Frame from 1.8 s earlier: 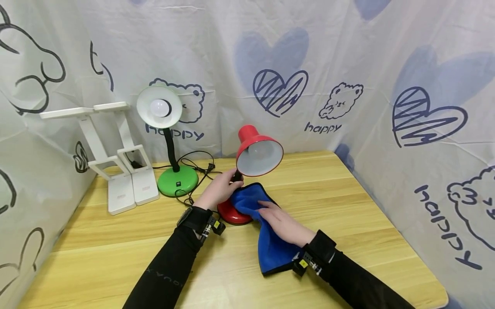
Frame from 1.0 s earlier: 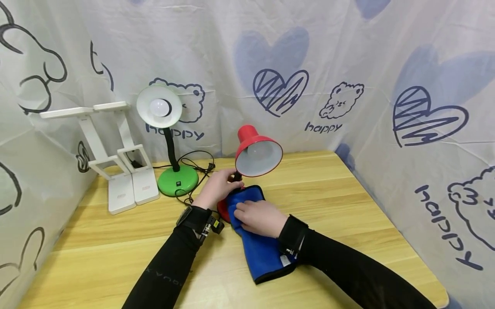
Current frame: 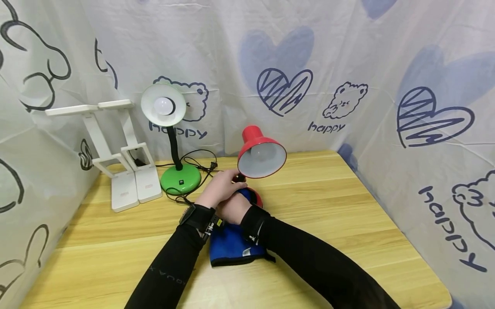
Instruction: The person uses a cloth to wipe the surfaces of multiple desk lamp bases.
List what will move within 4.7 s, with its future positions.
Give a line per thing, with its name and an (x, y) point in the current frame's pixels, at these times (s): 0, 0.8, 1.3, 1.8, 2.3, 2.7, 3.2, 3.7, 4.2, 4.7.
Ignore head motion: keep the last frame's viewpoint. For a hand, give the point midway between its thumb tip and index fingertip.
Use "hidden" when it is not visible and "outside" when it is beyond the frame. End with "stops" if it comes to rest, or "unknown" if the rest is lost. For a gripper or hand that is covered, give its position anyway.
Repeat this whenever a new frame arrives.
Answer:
blue cloth with black trim: (233, 235) (242, 245) (258, 250) (239, 238) (237, 241) (256, 253) (269, 245) (263, 228) (251, 244) (256, 235)
right hand: (213, 204) (217, 220) (230, 230) (216, 206) (215, 210) (229, 228) (251, 215) (250, 197) (237, 214) (260, 198)

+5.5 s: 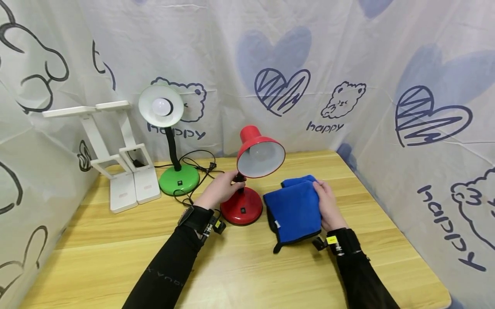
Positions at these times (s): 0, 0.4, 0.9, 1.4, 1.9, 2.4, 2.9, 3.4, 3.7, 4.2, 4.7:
blue cloth with black trim: (295, 210) (317, 201) (317, 200) (318, 201) (318, 201) (317, 202) (316, 204) (317, 203) (316, 203) (312, 204) (307, 207)
red desk lamp: (244, 175) (245, 174) (246, 174) (248, 173) (267, 166) (285, 160) (291, 153) (291, 146) stops
left hand: (243, 182) (240, 185) (233, 210) (235, 221) (252, 213) (267, 203) (273, 191) (274, 181) (273, 180) (258, 180) (185, 162)
right hand: (311, 184) (338, 182) (339, 182) (340, 182) (339, 182) (338, 182) (337, 182) (337, 183) (336, 182) (333, 184) (317, 188)

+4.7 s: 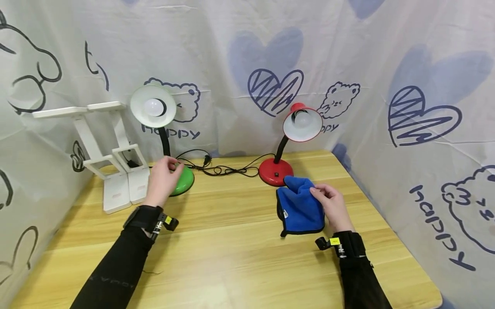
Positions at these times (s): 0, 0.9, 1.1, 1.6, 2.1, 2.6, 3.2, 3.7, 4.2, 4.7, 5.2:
blue cloth with black trim: (300, 207) (298, 210) (298, 210) (298, 209) (306, 191) (303, 201) stops
green desk lamp: (166, 142) (166, 142) (166, 143) (169, 148) (179, 153) (197, 158) (221, 161) (232, 166) (233, 166) (235, 167) (240, 170)
left hand: (178, 163) (168, 155) (169, 155) (172, 162) (183, 169) (202, 172) (224, 177) (234, 180) (231, 196) (232, 206) (228, 203)
right hand: (310, 188) (302, 197) (299, 196) (306, 196) (315, 179) stops

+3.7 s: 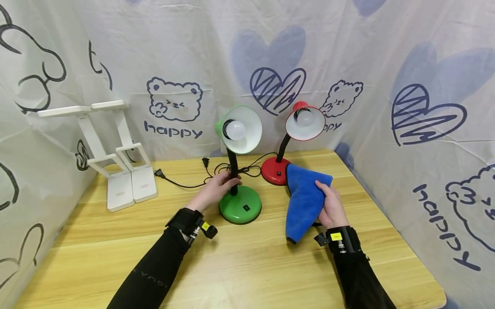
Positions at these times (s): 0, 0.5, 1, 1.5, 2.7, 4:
blue cloth with black trim: (306, 199) (306, 199) (306, 199) (308, 197) (309, 192) (271, 201)
left hand: (236, 179) (233, 195) (234, 205) (230, 201) (243, 177) (239, 177)
right hand: (314, 179) (313, 179) (314, 179) (316, 178) (311, 178) (235, 209)

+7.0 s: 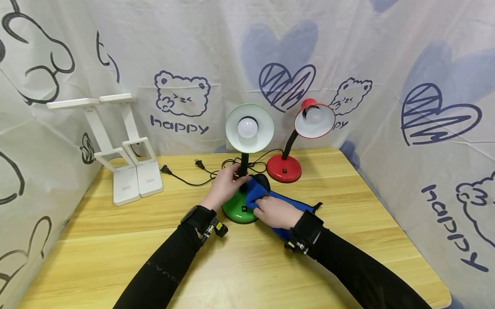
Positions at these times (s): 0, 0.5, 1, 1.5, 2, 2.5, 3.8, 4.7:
blue cloth with black trim: (278, 200) (277, 194) (281, 212) (272, 209) (260, 206) (261, 213) (259, 210) (261, 214)
right hand: (254, 212) (249, 198) (259, 231) (246, 222) (233, 220) (234, 224) (219, 204) (231, 221)

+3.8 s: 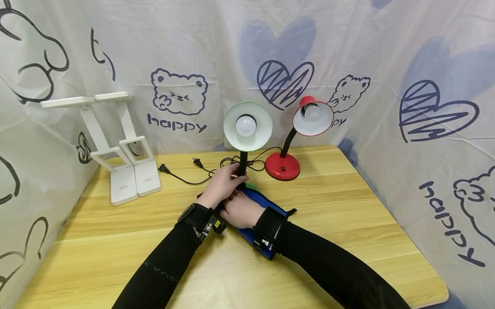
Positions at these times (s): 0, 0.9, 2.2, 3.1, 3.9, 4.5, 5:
blue cloth with black trim: (258, 209) (260, 212) (264, 213) (260, 204) (264, 213) (281, 192) (271, 193)
right hand: (218, 203) (230, 220) (241, 224) (225, 205) (248, 223) (285, 180) (265, 171)

